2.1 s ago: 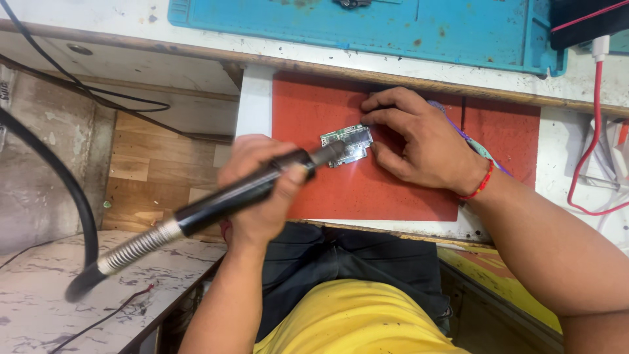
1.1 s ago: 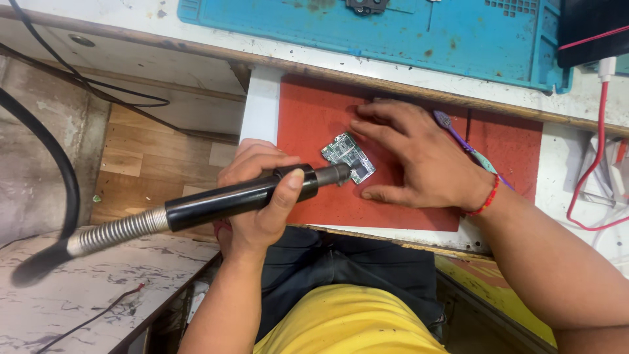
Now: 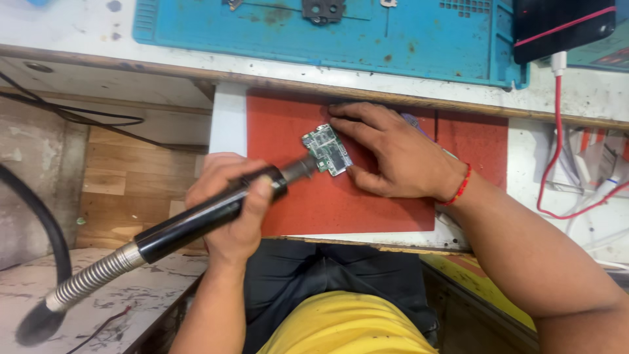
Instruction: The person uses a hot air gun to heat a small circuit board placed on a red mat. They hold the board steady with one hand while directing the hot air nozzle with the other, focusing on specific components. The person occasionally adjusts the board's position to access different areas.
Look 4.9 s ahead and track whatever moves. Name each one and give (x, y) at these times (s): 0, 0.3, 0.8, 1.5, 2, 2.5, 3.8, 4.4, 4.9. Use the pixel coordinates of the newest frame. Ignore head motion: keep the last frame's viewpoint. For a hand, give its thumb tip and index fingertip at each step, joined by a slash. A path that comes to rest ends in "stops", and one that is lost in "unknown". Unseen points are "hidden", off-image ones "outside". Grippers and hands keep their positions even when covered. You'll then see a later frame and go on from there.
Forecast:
black hot air gun: (203, 218) (217, 220) (219, 224) (219, 222) (215, 226) (209, 220) (214, 220) (210, 219) (204, 216)
right hand: (353, 172)/(333, 118) (354, 172)/(332, 120) (354, 172)/(332, 121) (344, 180)/(331, 122) (342, 155)/(333, 120) (346, 154)/(330, 122) (357, 162)/(331, 127) stops

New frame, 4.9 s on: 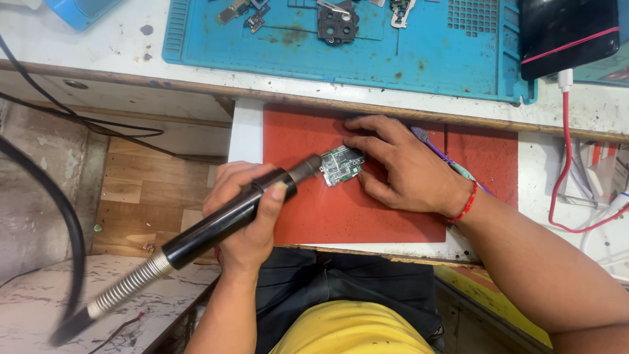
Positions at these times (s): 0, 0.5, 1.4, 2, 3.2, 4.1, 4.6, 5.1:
black hot air gun: (222, 222) (223, 219) (220, 220) (231, 223) (222, 229) (224, 237) (227, 239) (219, 227)
small green circuit board: (342, 164) (339, 167) (333, 166) (326, 162) (343, 166) stops
left hand: (288, 193)/(278, 178) (295, 195)/(281, 177) (295, 186)/(279, 171) (296, 197)/(281, 179) (285, 200)/(272, 181) (289, 208)/(278, 190) (294, 211)/(277, 187) (288, 200)/(276, 184)
right hand: (366, 176)/(345, 138) (365, 167)/(351, 140) (360, 170)/(350, 141) (355, 167)/(345, 142) (363, 183)/(347, 147) stops

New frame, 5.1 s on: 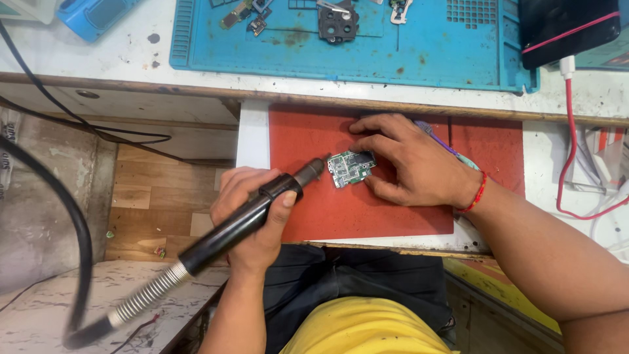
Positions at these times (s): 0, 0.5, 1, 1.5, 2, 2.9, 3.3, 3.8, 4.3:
small green circuit board: (351, 167) (351, 167) (350, 165) (347, 163) (342, 165) (343, 172) (340, 175) (330, 174) (332, 167)
left hand: (300, 199)/(287, 183) (304, 204)/(289, 184) (309, 212)/(292, 189) (305, 205)/(289, 185) (297, 204)/(286, 185) (312, 209)/(295, 183) (300, 190)/(285, 174) (307, 199)/(289, 177) (309, 205)/(292, 182)
right hand: (371, 181)/(355, 147) (371, 182)/(356, 147) (372, 181)/(356, 145) (368, 180)/(352, 148) (366, 180)/(348, 145) (370, 173)/(352, 148) (365, 177)/(348, 150) (360, 177)/(348, 150) (361, 172)/(350, 145)

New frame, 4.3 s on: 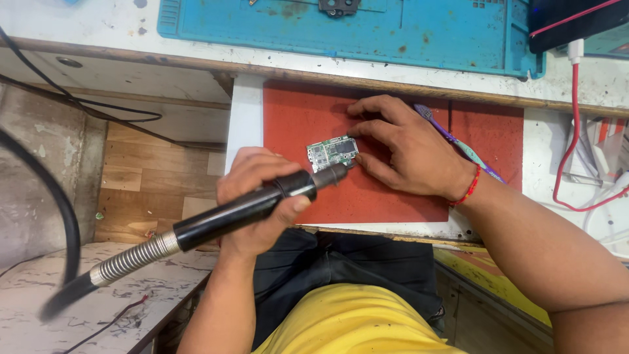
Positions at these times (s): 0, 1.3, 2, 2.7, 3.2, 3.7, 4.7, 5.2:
black hot air gun: (236, 213) (228, 201) (225, 214) (233, 213) (224, 202) (227, 203) (230, 215) (291, 231)
small green circuit board: (333, 154) (336, 159) (344, 148) (350, 156) (346, 148) (346, 161) (344, 153) (350, 152)
left hand: (308, 191)/(291, 167) (299, 174)/(280, 156) (289, 175)/(271, 157) (303, 184)/(283, 163) (298, 178)/(281, 163) (299, 176)/(282, 160) (303, 191)/(286, 166) (360, 217)/(315, 165)
right hand: (363, 160)/(352, 132) (362, 161)/(348, 133) (369, 153)/(358, 127) (368, 171)/(348, 134) (366, 167)/(347, 127) (359, 179)/(344, 141) (368, 171)/(348, 135) (337, 217)/(323, 158)

